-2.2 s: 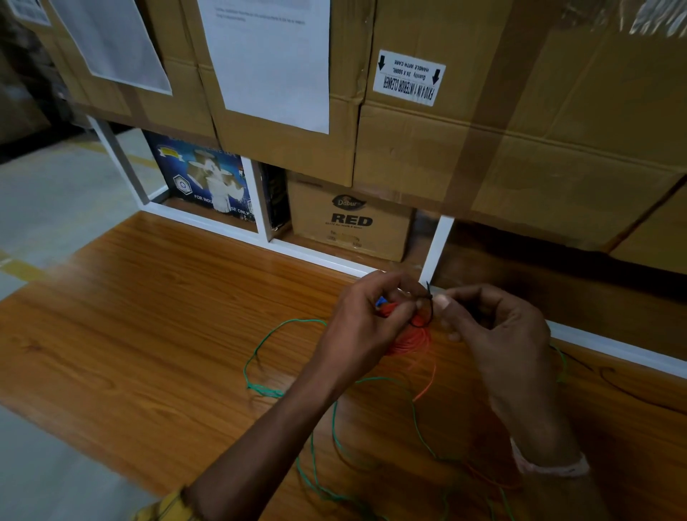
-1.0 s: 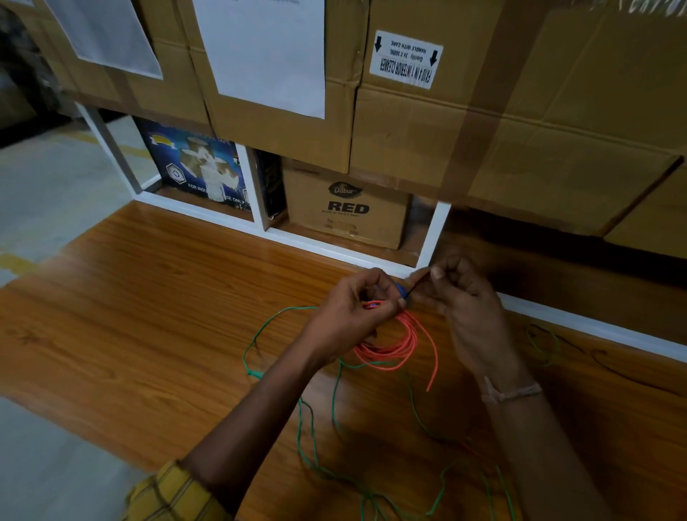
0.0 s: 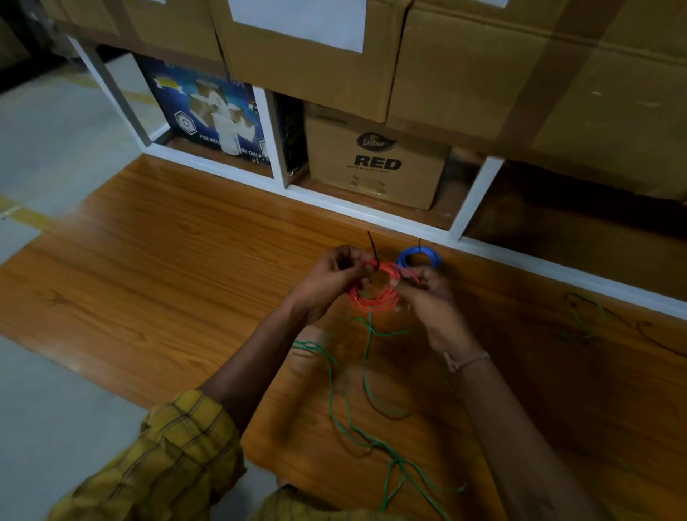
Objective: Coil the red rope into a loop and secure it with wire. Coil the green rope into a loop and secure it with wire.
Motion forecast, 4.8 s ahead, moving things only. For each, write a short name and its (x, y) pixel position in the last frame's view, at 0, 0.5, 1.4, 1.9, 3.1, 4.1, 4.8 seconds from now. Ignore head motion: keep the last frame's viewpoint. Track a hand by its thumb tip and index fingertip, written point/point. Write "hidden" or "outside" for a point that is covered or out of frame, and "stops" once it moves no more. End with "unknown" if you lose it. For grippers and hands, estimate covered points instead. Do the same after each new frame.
red rope coil: (375, 285) (359, 237) (365, 246) stops
green rope: (349, 397) (349, 397) (350, 383) (350, 376) (342, 359) (365, 378) (390, 457)
black wire tie: (374, 249) (382, 224) stops
left hand: (367, 271)/(370, 265) (334, 252)/(339, 240) (353, 323)/(356, 314) (352, 328)/(358, 323) (342, 261)/(344, 257) (390, 296)/(391, 284) (444, 263)/(450, 251)
right hand: (392, 282)/(398, 274) (374, 249)/(376, 243) (390, 394)/(397, 388) (409, 381)/(410, 378) (387, 347)/(388, 355) (463, 311)/(460, 324) (438, 396)/(429, 380)

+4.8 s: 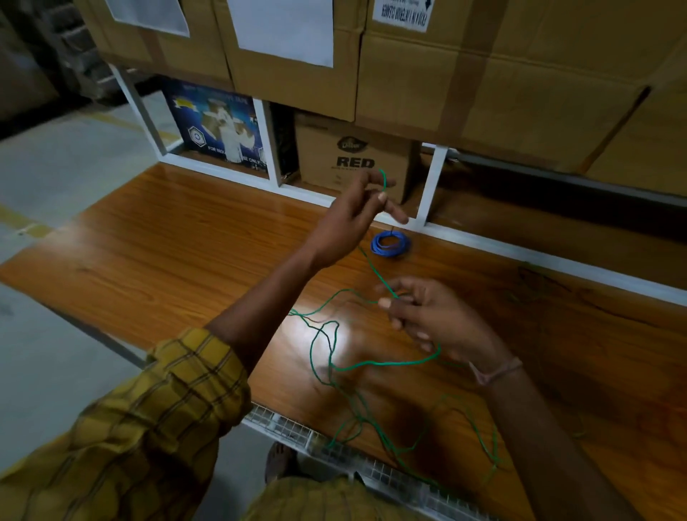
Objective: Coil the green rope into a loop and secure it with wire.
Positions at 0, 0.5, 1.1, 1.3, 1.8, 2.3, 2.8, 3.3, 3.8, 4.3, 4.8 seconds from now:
green rope: (346, 349) (353, 309) (339, 319) (322, 300) (320, 208) (306, 196) (291, 199) (279, 245) (280, 216) (274, 234) (274, 232)
left hand: (383, 198)/(388, 192) (388, 256)/(393, 260) (355, 190)/(378, 184) (335, 177)/(349, 170) (316, 209)/(330, 214) (293, 181)/(322, 179) (294, 209)/(305, 202) (279, 231)/(301, 238) (269, 198)/(295, 193) (281, 228)/(298, 230) (256, 210)/(291, 212)
right hand: (383, 303)/(378, 295) (449, 230)/(435, 237) (364, 258)/(352, 281) (338, 258)/(333, 277) (380, 170)/(365, 181) (333, 229)/(326, 240) (295, 270)/(291, 277) (322, 206)/(330, 215) (288, 277)/(283, 297) (313, 220)/(313, 231) (303, 239)/(294, 253)

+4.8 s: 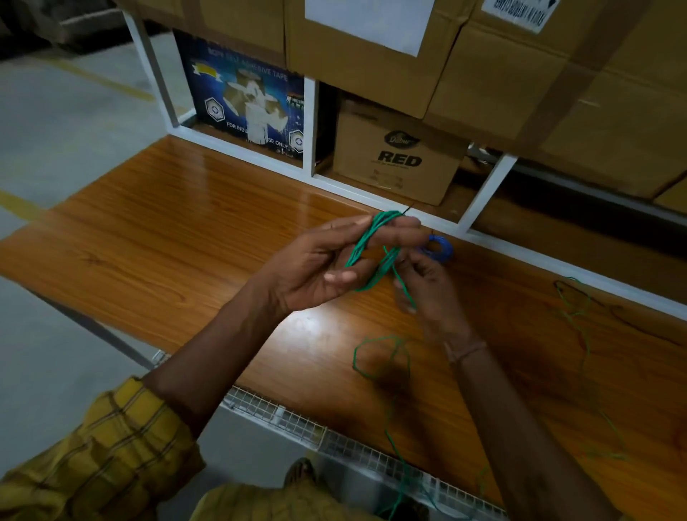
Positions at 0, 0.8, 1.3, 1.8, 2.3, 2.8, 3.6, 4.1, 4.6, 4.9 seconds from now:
green rope: (374, 247) (358, 197) (363, 261) (345, 226) (360, 263) (368, 237) (375, 261) (376, 236) (365, 238) (376, 277)
left hand: (370, 225)/(409, 230) (367, 212)/(376, 185) (364, 251)/(393, 252) (348, 209)/(368, 196) (368, 254)/(389, 247) (372, 222)/(395, 218) (382, 256)/(399, 253) (369, 216)/(406, 224) (372, 238)/(385, 229) (384, 265)/(405, 263)
right hand: (395, 254)/(384, 269) (359, 300)/(354, 298) (428, 219)/(414, 234) (348, 297)/(335, 297) (428, 238)/(420, 251) (371, 278)/(362, 295) (426, 247)/(423, 263) (399, 251)/(390, 268) (379, 313)/(373, 321) (434, 246)/(433, 253)

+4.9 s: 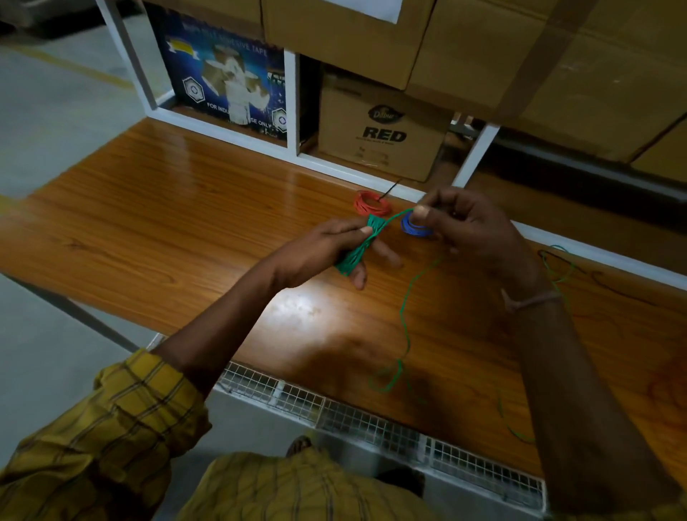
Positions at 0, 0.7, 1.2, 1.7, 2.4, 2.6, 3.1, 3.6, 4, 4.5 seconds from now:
green rope: (362, 244) (357, 209) (376, 258) (366, 208) (367, 226) (374, 246) (372, 237) (352, 198) (378, 249) (392, 255)
left hand: (369, 231)/(390, 230) (360, 191)/(375, 194) (382, 245)/(389, 259) (352, 183)/(398, 185) (377, 241)/(370, 252) (374, 252)/(363, 272) (366, 223)/(398, 231) (370, 208)/(376, 220) (385, 243)/(392, 259) (394, 242)/(419, 256)
right hand: (417, 209)/(416, 217) (364, 299)/(348, 312) (448, 246)/(443, 253) (395, 253)/(385, 286) (404, 250)/(396, 262) (413, 237)/(408, 246) (392, 251)/(385, 264) (372, 297)/(376, 302) (406, 252)/(409, 264) (426, 225)/(425, 229)

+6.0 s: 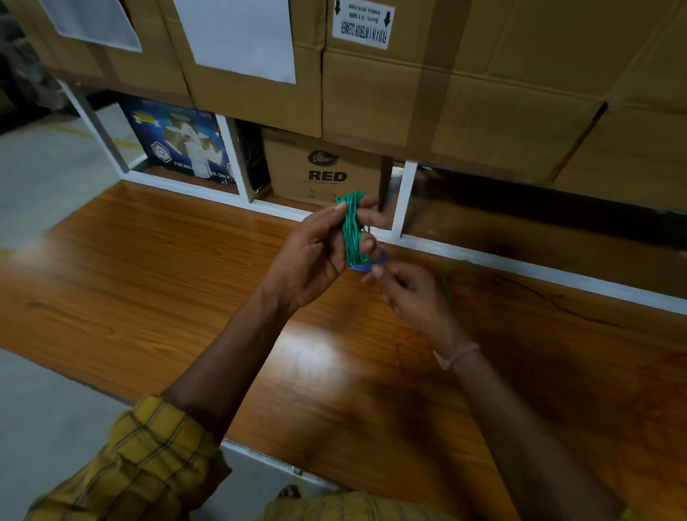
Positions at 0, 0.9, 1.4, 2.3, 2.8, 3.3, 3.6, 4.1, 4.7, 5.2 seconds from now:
green rope: (353, 229) (381, 264) (348, 215) (339, 249) (331, 209) (355, 239) (350, 247) (351, 246) (421, 275) (464, 297)
left hand: (344, 205)/(374, 202) (381, 247)/(411, 255) (344, 196)/(358, 203) (331, 235)/(366, 240) (342, 211)/(348, 222) (353, 239)/(356, 230) (346, 213)/(348, 240) (354, 212)/(347, 220) (429, 240)/(416, 252) (465, 266)/(462, 272)
right hand: (374, 270)/(365, 277) (417, 215)/(416, 221) (362, 278)/(359, 281) (386, 227)/(380, 231) (340, 284)/(350, 297) (379, 247)/(379, 240) (372, 234)/(380, 232) (376, 232)/(376, 235) (445, 262)/(446, 268) (484, 287)/(483, 292)

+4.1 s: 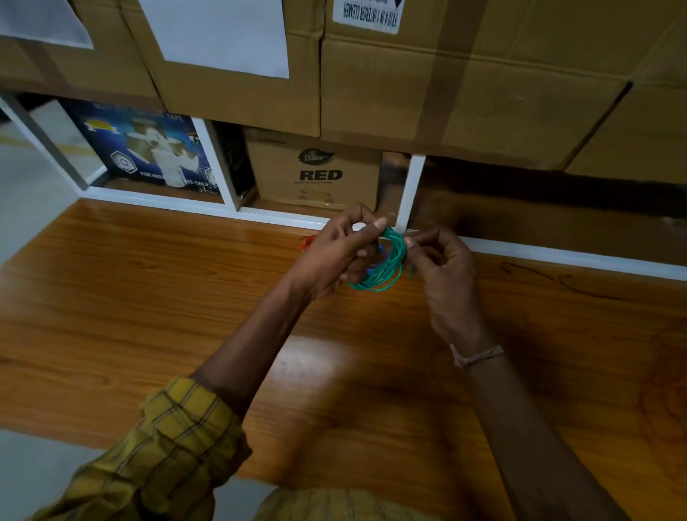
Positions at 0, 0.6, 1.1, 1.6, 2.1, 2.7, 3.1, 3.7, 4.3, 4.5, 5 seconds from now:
green rope: (382, 261) (457, 282) (495, 296) (492, 295) (497, 294) (499, 298) (506, 301) (521, 308) (517, 294) (522, 296) (517, 288)
black wire tie: (529, 270) (529, 270) (529, 270) (529, 270) (516, 265) (530, 262) (609, 257) (564, 270) (551, 281) (535, 276) (567, 270)
left hand: (382, 223)/(377, 232) (460, 243)/(448, 257) (493, 264)/(492, 271) (484, 268)/(481, 270) (487, 270)/(487, 275) (486, 271)/(486, 278) (489, 272)/(489, 280) (513, 269)/(510, 277) (513, 260)/(508, 266) (519, 259)/(515, 267) (516, 259)/(508, 254)
right hand: (408, 243)/(409, 246) (482, 266)/(484, 272) (514, 283)/(513, 288) (572, 288)/(569, 283) (534, 273)/(534, 274) (551, 280)/(537, 274) (592, 269)/(578, 267) (548, 278)/(544, 286) (559, 291)/(550, 285) (550, 300)/(542, 290) (574, 274)/(562, 273)

